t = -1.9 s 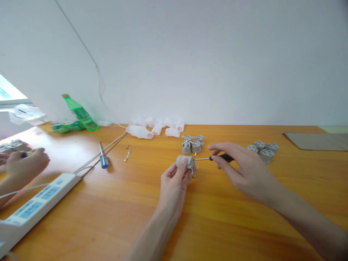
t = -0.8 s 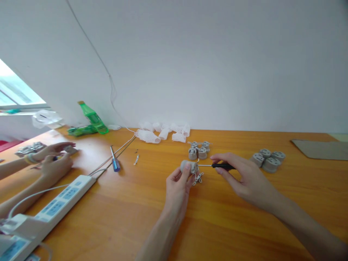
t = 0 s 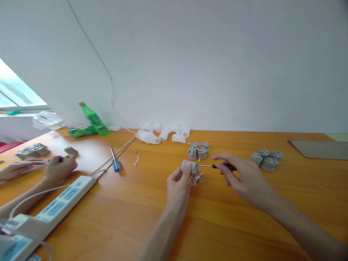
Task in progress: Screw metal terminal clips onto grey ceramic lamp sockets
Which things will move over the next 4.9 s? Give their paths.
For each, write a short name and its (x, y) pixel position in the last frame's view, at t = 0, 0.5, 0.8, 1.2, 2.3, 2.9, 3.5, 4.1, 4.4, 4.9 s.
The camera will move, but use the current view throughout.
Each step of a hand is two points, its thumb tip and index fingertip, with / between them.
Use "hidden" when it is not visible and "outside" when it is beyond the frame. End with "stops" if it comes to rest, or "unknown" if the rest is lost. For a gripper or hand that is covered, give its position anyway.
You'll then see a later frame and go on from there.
black-handled screwdriver: (217, 166) (217, 166) (218, 167) (218, 167) (217, 166) (218, 166) (219, 168) (221, 167) (220, 165) (225, 164)
grey ceramic lamp socket: (189, 167) (188, 167) (190, 168) (188, 167) (190, 169) (190, 169) (190, 167) (190, 166) (190, 167) (195, 164)
left hand: (190, 164)/(194, 166) (192, 165)/(194, 166) (192, 165)/(195, 166) (191, 165)/(194, 165) (193, 166)/(195, 167) (193, 166)/(195, 167) (194, 165)/(195, 166) (194, 165)/(195, 166) (194, 165)/(196, 166) (200, 164)/(200, 163)
right hand: (220, 166)/(213, 161) (221, 168)/(212, 160) (220, 166)/(213, 159) (219, 166)/(212, 161) (220, 167)/(212, 158) (221, 168)/(212, 157) (221, 164)/(215, 161) (223, 163)/(214, 157) (222, 166)/(216, 154) (224, 157)/(220, 151)

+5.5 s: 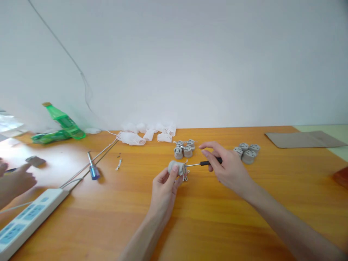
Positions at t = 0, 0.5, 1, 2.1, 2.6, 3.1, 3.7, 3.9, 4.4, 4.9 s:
black-handled screwdriver: (205, 163) (204, 164) (203, 165) (203, 163) (203, 163) (204, 163) (201, 165) (200, 170) (201, 168) (202, 166)
grey ceramic lamp socket: (176, 169) (175, 167) (174, 167) (174, 168) (174, 168) (177, 168) (175, 166) (179, 167) (192, 175) (181, 167)
left hand: (178, 167)/(180, 167) (178, 167)/(180, 167) (177, 166)/(179, 166) (178, 167)/(180, 167) (177, 166)/(179, 166) (179, 167)/(181, 168) (179, 167)/(179, 167) (185, 171)/(184, 170) (197, 180)/(196, 170) (189, 174)/(187, 171)
right hand: (203, 154)/(198, 150) (204, 161)/(198, 154) (203, 163)/(197, 157) (203, 163)/(199, 155) (204, 165)/(199, 156) (206, 165)/(198, 157) (204, 167)/(198, 168) (203, 173)/(197, 173) (202, 174)/(196, 174) (205, 170)/(196, 167)

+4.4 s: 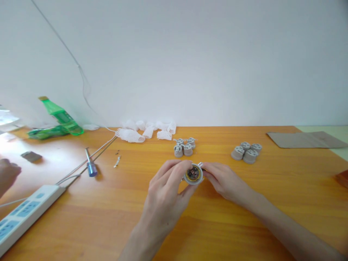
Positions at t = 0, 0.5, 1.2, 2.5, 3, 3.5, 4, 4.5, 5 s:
black-handled screwdriver: (202, 167) (203, 164) (208, 164) (210, 160) (210, 162) (209, 163) (215, 160) (210, 165) (214, 153)
grey ceramic lamp socket: (193, 173) (182, 165) (178, 168) (179, 168) (179, 169) (179, 169) (182, 169) (177, 170) (179, 171)
left hand: (197, 179)/(198, 168) (189, 172)/(187, 169) (184, 171)/(184, 168) (182, 166)/(183, 165) (183, 167)/(183, 167) (183, 167)/(184, 167) (189, 173)/(185, 169) (185, 170)/(175, 156) (189, 174)/(181, 165)
right hand: (202, 173)/(196, 173) (206, 169)/(197, 165) (212, 165)/(206, 166) (212, 160)/(203, 156) (210, 159)/(204, 157) (208, 164)/(204, 165) (213, 159)/(210, 158) (209, 160)/(208, 161) (214, 155)/(211, 155)

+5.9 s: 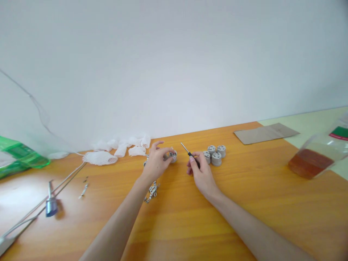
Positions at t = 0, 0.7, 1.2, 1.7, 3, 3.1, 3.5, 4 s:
black-handled screwdriver: (190, 155) (190, 157) (180, 172) (180, 171) (217, 151) (216, 155) (197, 169) (193, 175)
grey ceramic lamp socket: (216, 159) (216, 159) (216, 159) (216, 159) (218, 165) (215, 171) (183, 183) (164, 190)
left hand: (171, 157)/(176, 154) (169, 158)/(174, 153) (153, 184)/(152, 185) (149, 194)/(145, 187) (193, 185)/(194, 177) (191, 187)/(192, 179) (183, 199)/(176, 179) (169, 198)/(162, 179)
right hand: (190, 157)/(191, 158) (189, 159)/(190, 159) (178, 175)/(179, 172) (180, 166)/(183, 167) (218, 165)/(218, 159) (215, 171)/(215, 164) (184, 182)/(192, 175) (180, 173)/(184, 176)

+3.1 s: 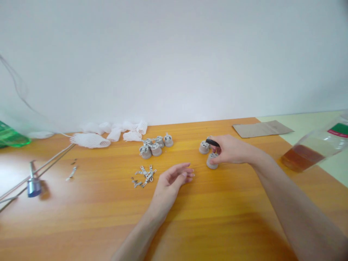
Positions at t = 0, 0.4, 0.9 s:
black-handled screwdriver: (214, 144) (196, 156) (191, 162)
grey ceramic lamp socket: (213, 160) (182, 169) (162, 174)
left hand: (188, 173)/(189, 166) (180, 184)/(173, 165) (165, 182)/(160, 163)
right hand: (212, 160)/(213, 153) (182, 167)/(190, 162) (178, 159)/(182, 163)

